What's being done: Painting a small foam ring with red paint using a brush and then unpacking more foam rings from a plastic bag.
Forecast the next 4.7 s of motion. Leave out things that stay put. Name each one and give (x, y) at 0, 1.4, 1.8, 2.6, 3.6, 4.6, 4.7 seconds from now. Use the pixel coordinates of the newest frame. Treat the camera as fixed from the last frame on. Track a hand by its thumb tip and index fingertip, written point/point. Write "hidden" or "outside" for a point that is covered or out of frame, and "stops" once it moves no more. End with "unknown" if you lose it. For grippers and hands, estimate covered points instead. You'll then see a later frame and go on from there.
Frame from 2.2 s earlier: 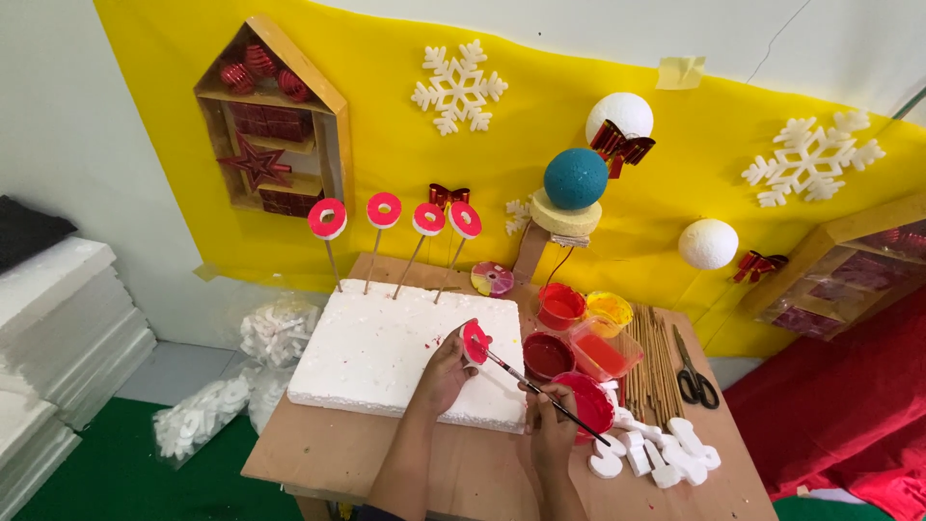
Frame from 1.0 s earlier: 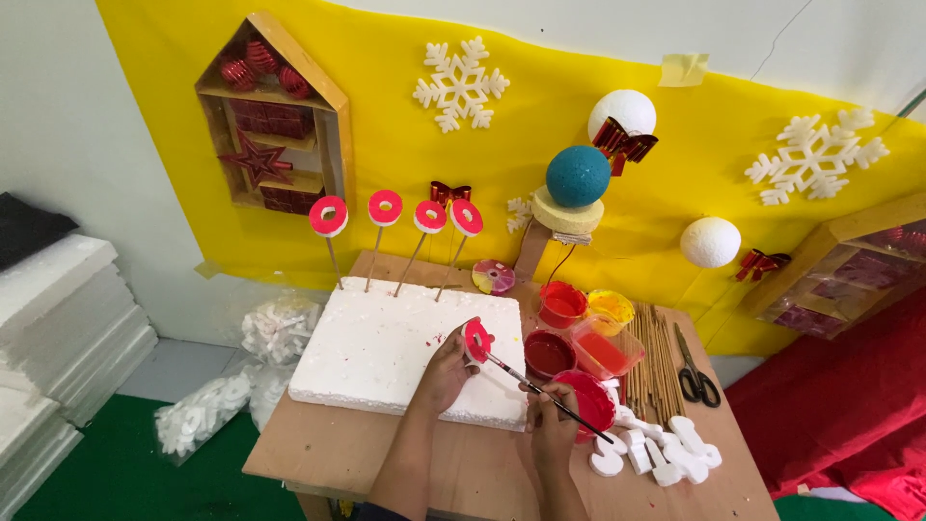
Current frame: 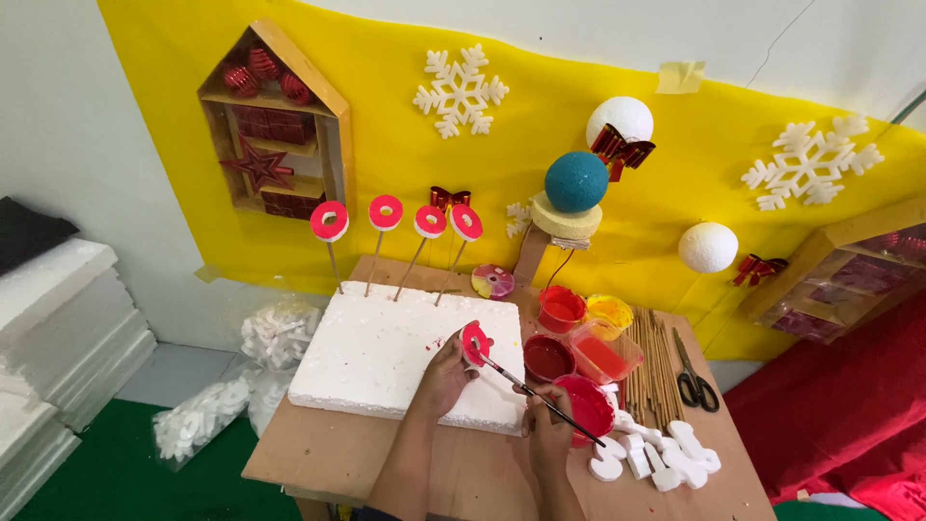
black-handled paintbrush: (538, 398) (647, 405) (634, 410) (623, 406) (583, 404) (542, 399) (542, 400)
right hand: (535, 396)/(537, 397) (635, 399)/(636, 414) (616, 402)/(622, 415) (607, 399)/(612, 411) (592, 403)/(587, 410) (545, 394)/(541, 399) (543, 394)/(539, 398)

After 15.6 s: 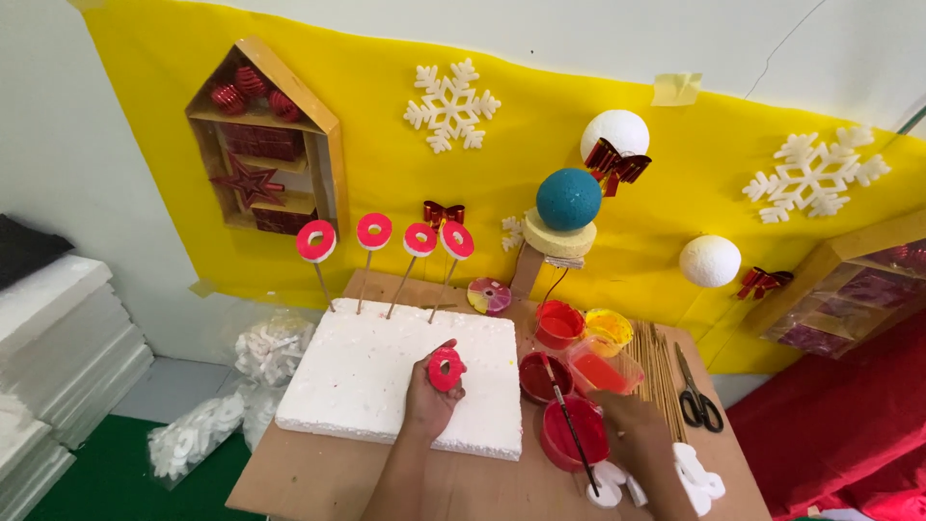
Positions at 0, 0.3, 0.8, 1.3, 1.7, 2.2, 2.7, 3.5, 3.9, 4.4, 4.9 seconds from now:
red-painted foam ring: (444, 369) (438, 373) (439, 380) (438, 378) (439, 371) (444, 360) (425, 350) stops
left hand: (433, 358)/(455, 343) (427, 361)/(450, 351) (427, 367)/(453, 358) (425, 364)/(451, 358) (425, 357)/(450, 350) (424, 352)/(444, 348) (405, 347)/(432, 344) (407, 346)/(436, 350) stops
right hand: (590, 412)/(580, 397) (665, 367)/(663, 366) (641, 367)/(666, 369) (640, 366)/(665, 374) (652, 365)/(662, 380) (708, 352)/(698, 350) (563, 400)/(556, 385) (446, 402)/(447, 413) stops

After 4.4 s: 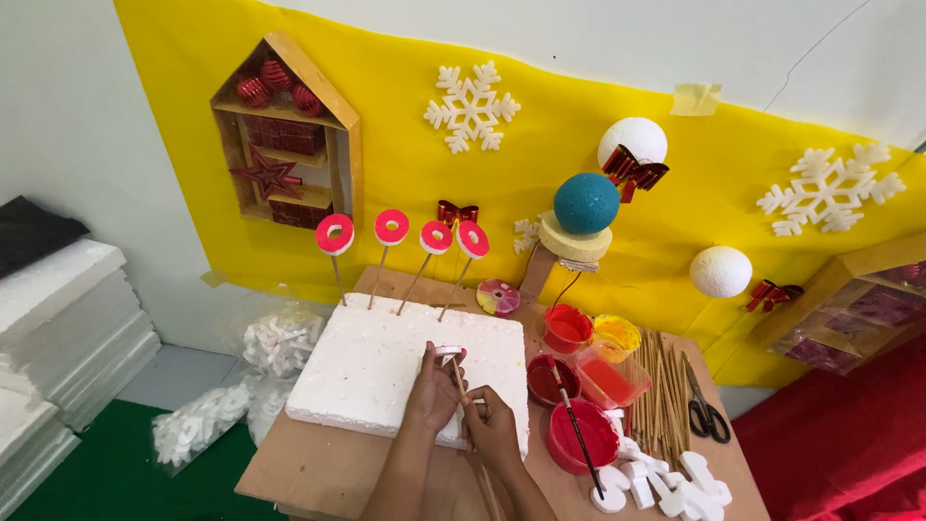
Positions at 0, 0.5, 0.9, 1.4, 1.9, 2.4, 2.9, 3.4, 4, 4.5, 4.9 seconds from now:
left hand: (427, 342)/(450, 351) (428, 342)/(450, 349) (426, 341)/(453, 349) (428, 341)/(455, 349) (432, 343)/(456, 352) (432, 345)/(448, 344) (442, 345)/(454, 339) (443, 345)/(453, 339) (446, 347)/(455, 340) (447, 347)/(458, 339) (463, 366)/(470, 333)

